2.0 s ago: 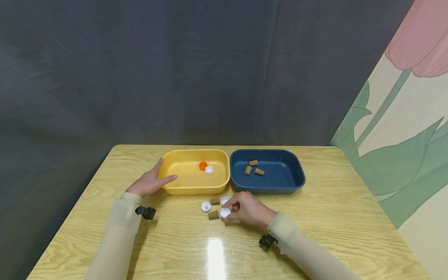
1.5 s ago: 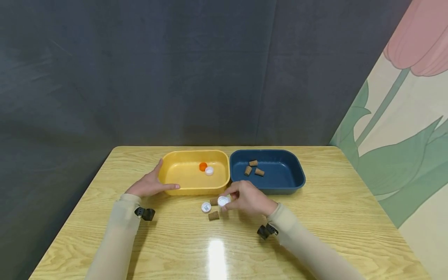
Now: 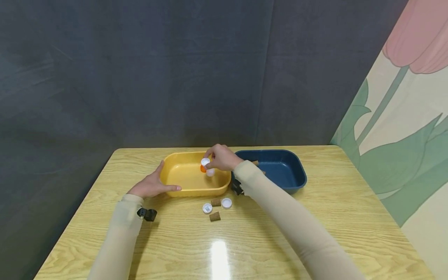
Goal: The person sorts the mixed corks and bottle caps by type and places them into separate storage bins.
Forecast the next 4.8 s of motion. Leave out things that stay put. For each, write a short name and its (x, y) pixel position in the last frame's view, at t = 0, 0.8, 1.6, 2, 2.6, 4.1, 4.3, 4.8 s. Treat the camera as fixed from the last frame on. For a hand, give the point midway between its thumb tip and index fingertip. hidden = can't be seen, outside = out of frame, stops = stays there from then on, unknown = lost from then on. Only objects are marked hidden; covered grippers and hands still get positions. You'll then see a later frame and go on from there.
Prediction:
white bottle cap: (206, 162) (205, 165) (194, 177) stops
right hand: (209, 164) (208, 167) (207, 167) (205, 175) (214, 207) (218, 220) stops

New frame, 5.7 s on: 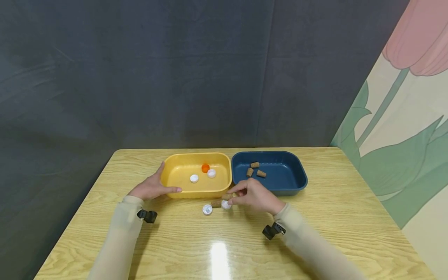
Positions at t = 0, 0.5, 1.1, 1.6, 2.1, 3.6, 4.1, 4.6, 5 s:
brown cork: (227, 197) (244, 180) (257, 165) (262, 158) (262, 158) (259, 166) stops
right hand: (232, 200) (248, 183) (262, 168) (267, 161) (267, 159) (266, 159) (252, 168) (234, 199) (230, 207)

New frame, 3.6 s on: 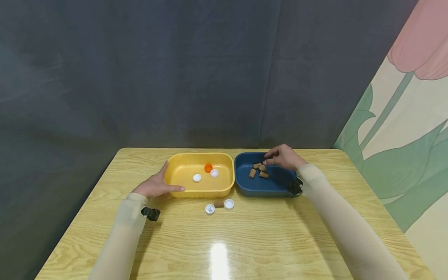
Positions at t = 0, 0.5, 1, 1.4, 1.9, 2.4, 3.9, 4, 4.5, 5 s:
white bottle cap: (229, 204) (229, 204) (229, 204) (229, 204) (229, 205) (230, 206) (225, 196) (225, 193) (223, 178) (218, 170)
right hand: (269, 160) (255, 169) (237, 199) (232, 207) (231, 207) (231, 209) (226, 199) (226, 195) (223, 180) (219, 172)

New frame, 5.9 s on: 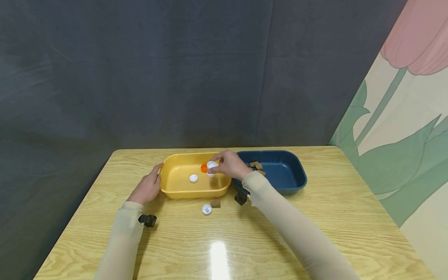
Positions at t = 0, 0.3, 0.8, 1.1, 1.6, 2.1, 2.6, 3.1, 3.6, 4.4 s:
white bottle cap: (212, 166) (210, 167) (208, 167) (205, 182) stops
brown cork: (215, 204) (215, 204) (215, 204) (215, 204) (215, 204) (215, 204) (215, 204) (215, 203) (217, 205) (232, 188)
right hand: (213, 168) (211, 169) (210, 169) (210, 170) (212, 182) (217, 207) (220, 208) (220, 206) (222, 207) (237, 191)

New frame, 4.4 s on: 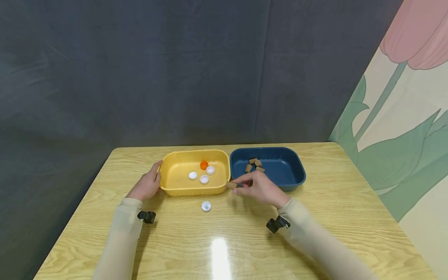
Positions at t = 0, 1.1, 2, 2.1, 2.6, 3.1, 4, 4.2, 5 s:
brown cork: (232, 185) (253, 161) (260, 153) (261, 152) (258, 154) (239, 164) stops
right hand: (237, 189) (258, 164) (266, 156) (265, 156) (264, 157) (263, 155) (234, 189) (227, 201) (211, 210)

